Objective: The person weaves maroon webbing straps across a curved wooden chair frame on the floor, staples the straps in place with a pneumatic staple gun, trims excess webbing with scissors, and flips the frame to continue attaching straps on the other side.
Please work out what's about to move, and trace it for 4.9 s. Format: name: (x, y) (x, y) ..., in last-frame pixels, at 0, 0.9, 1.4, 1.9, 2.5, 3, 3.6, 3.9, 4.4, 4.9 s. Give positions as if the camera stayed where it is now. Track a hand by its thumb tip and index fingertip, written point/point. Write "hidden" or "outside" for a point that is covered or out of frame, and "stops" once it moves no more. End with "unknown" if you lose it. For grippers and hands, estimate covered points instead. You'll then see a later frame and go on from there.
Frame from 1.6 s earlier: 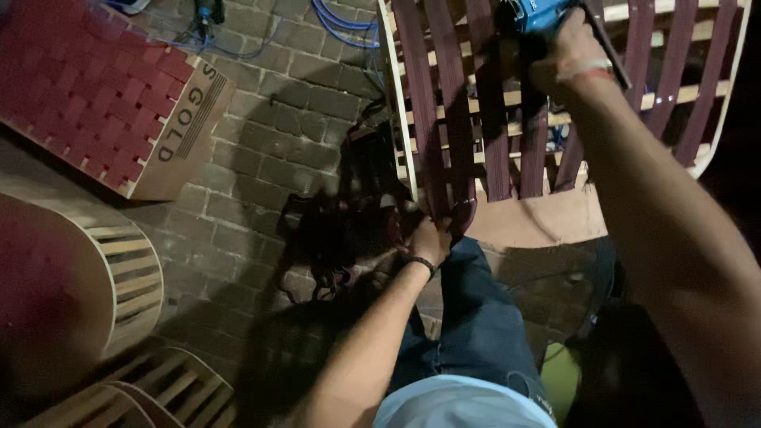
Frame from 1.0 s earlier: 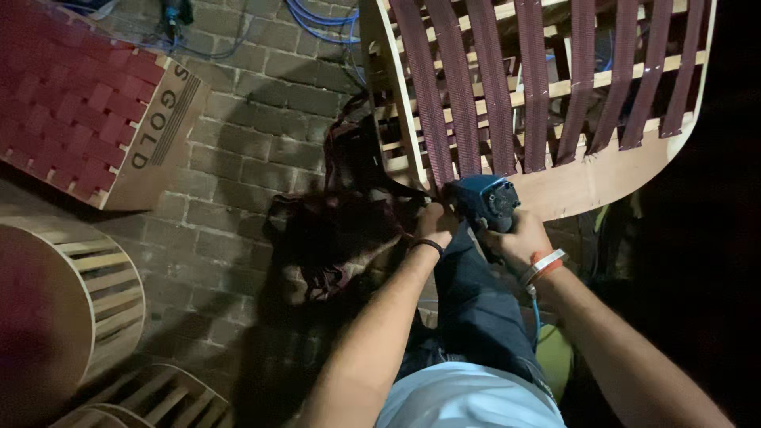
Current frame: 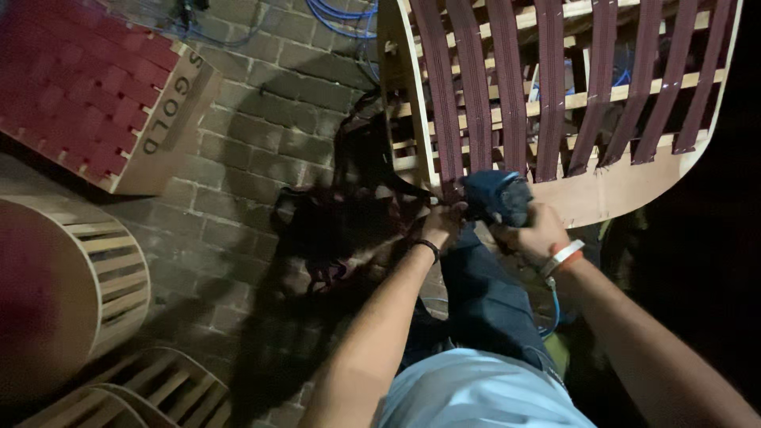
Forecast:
curved wooden chair frame: (559, 101) (553, 96) (550, 99) (544, 94) (543, 97) (549, 86) (541, 80) (546, 61) (538, 62) (539, 63)
blue pneumatic staple gun: (499, 200) (509, 208) (478, 189) (486, 208) (499, 211) (497, 120) (491, 125) (493, 52) (471, 4) (448, 13)
long maroon webbing strap: (438, 200) (490, 207) stops
left hand: (468, 208)/(468, 214) (425, 134)/(383, 105) (463, 146)/(423, 131) (471, 152)/(436, 151) (451, 114)/(436, 121) (448, 113)/(437, 123) (438, 139)/(442, 122) (465, 149)/(449, 134) stops
right hand: (497, 230)/(502, 221) (493, 236)/(500, 231) (464, 216)/(476, 212) (473, 234)/(487, 229) (482, 239)/(499, 222) (485, 154)/(497, 152) (476, 153)/(495, 147) (485, 88)/(492, 71) (467, 38)/(491, 43) (450, 45)/(467, 52)

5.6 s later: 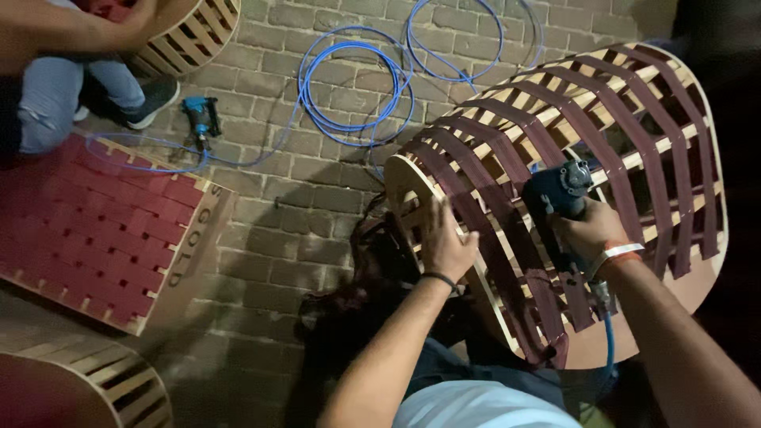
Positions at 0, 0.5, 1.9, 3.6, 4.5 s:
curved wooden chair frame: (556, 196) (555, 203) (423, 149) (443, 131) (525, 174)
blue pneumatic staple gun: (561, 196) (615, 231) outside hidden hidden
large metal scissors: hidden hidden outside hidden (750, 302)
left hand: (481, 233)/(448, 196) (472, 239)/(458, 196) (447, 181)/(419, 124) (501, 153)/(493, 112) (597, 259)/(620, 241)
right hand: (551, 219)/(558, 218) (535, 240)/(549, 221) outside unknown

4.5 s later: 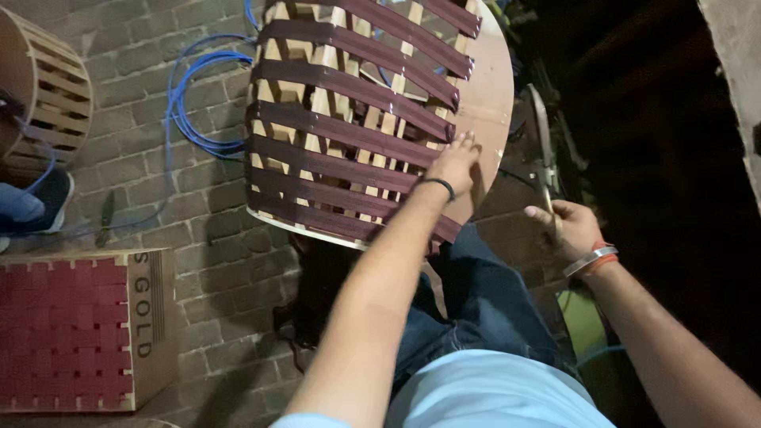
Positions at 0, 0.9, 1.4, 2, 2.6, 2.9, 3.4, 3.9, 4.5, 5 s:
curved wooden chair frame: (375, 119) (423, 92) (430, 94) (441, 89) stops
large metal scissors: (545, 166) (592, 277) (592, 277) (599, 262) (590, 270) (596, 254) (590, 232) (591, 229) (591, 243) (588, 233)
long maroon webbing strap: (445, 231) (445, 231) (580, 150) (558, 185) (560, 180) (563, 181) (565, 177) (563, 169) (553, 167) (560, 162)
left hand: (465, 170)/(481, 143) (518, 190)/(530, 155) (561, 182)/(571, 162) (572, 168)/(568, 165) (583, 182)/(588, 155) (584, 180)/(587, 161) (581, 182)/(587, 166) (578, 173)/(585, 159) (570, 149)/(560, 139) (562, 162)/(553, 152)
right hand: (527, 210)/(535, 224) (566, 309)/(577, 314) (564, 305)/(574, 316) (577, 295)/(590, 301) (571, 302)/(583, 315) (575, 283)/(590, 295) (571, 261)/(593, 262) (577, 261)/(596, 262) (580, 280)/(597, 289) (575, 267)/(591, 278)

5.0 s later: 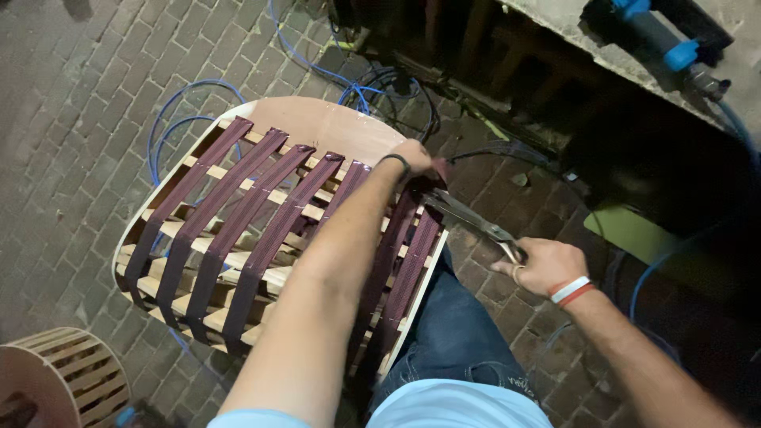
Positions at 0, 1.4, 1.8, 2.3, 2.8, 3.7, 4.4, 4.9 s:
curved wooden chair frame: (283, 232) (283, 232) (279, 240) (271, 237) (272, 233) (266, 238) stops
blue pneumatic staple gun: (660, 33) (660, 33) (660, 33) (615, 8) (499, 206) (466, 201) (473, 195) (457, 184)
large metal scissors: (485, 227) outside outside stops
long maroon webbing strap: (433, 174) (446, 245) (408, 268) (414, 261) (426, 257) stops
left hand: (433, 175)/(423, 168) (429, 219)/(447, 227) (387, 240)/(387, 235) (396, 230)/(389, 204) (429, 221)/(432, 199) (398, 228)/(393, 212) (415, 216)/(409, 189) (410, 220)/(405, 186)
right hand: (492, 267)/(518, 259) (512, 60)/(521, 79) outside (588, 52)/outside (492, 226)/(499, 224) (469, 226)/(482, 222) (480, 223)/(487, 218) (479, 195)/(479, 185)

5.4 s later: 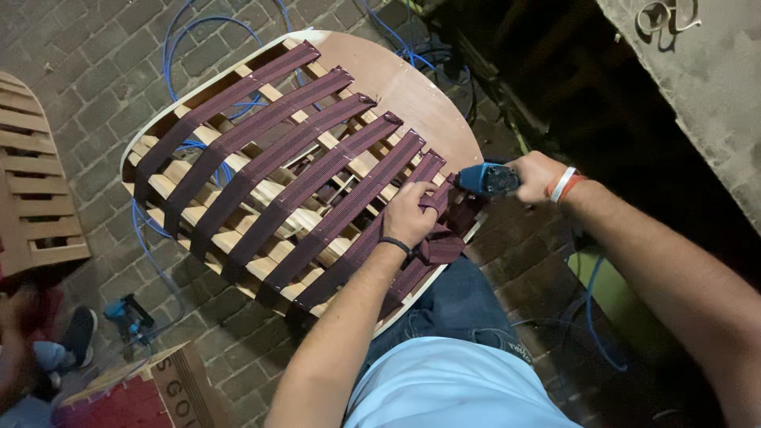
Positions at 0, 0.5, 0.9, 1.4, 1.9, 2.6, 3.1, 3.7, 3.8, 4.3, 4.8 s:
curved wooden chair frame: (303, 176) (302, 183) (303, 197) (296, 218) (274, 259) (289, 284) (294, 284) (277, 291) (277, 291) (277, 291) (275, 280)
blue pneumatic staple gun: (487, 181) (496, 180) (524, 231) (594, 247) (555, 168) (707, 92) (733, 133) (738, 127) (738, 127) hidden hidden
long maroon webbing strap: (442, 247) (440, 251) (445, 258) (432, 276) (421, 262) (429, 247) (391, 210) (406, 254) (402, 269) (324, 304) outside
left hand: (428, 204)/(433, 187) (428, 212)/(434, 200) (428, 239)/(434, 211) (409, 256)/(393, 220) (387, 261)/(360, 241) (393, 236)/(359, 223) (348, 206)/(317, 182) (365, 251)/(382, 241) (356, 257)/(381, 248) (320, 311)/(318, 293) outside
right hand: (516, 191)/(501, 179) (514, 201)/(516, 186) (515, 246)/(525, 245) (563, 247)/(577, 249) (551, 166)/(556, 164) (631, 105)/(640, 92) (648, 110)/(656, 102) (500, 180)/(484, 150) (448, 257)/(408, 217) (346, 318)/(333, 312) (245, 330)/(211, 310)

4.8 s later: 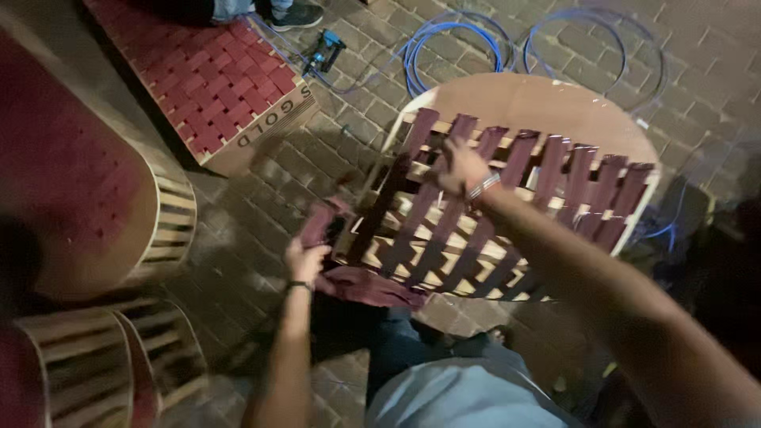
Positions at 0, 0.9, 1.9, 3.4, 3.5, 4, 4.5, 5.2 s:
curved wooden chair frame: (499, 190) (488, 236) (491, 272) (412, 283) (407, 277) (415, 277) (418, 303) (414, 288)
long maroon webbing strap: (333, 256) (363, 251) (406, 253) (323, 294) (320, 292) (345, 274) (363, 273) (397, 322)
left hand: (332, 247)/(323, 237) (392, 274)/(387, 275) (422, 283)/(419, 281) (335, 306)/(325, 307) (341, 301)/(331, 304) (366, 284)/(354, 284) (381, 288)/(374, 282) (357, 364)/(353, 357)
right hand: (439, 178)/(443, 144) (530, 214)/(539, 205) (440, 373)/(467, 364) (498, 362)/(487, 354) (504, 340)/(494, 335) (507, 347)/(499, 338) (471, 396)/(470, 383) (441, 288)/(434, 283)

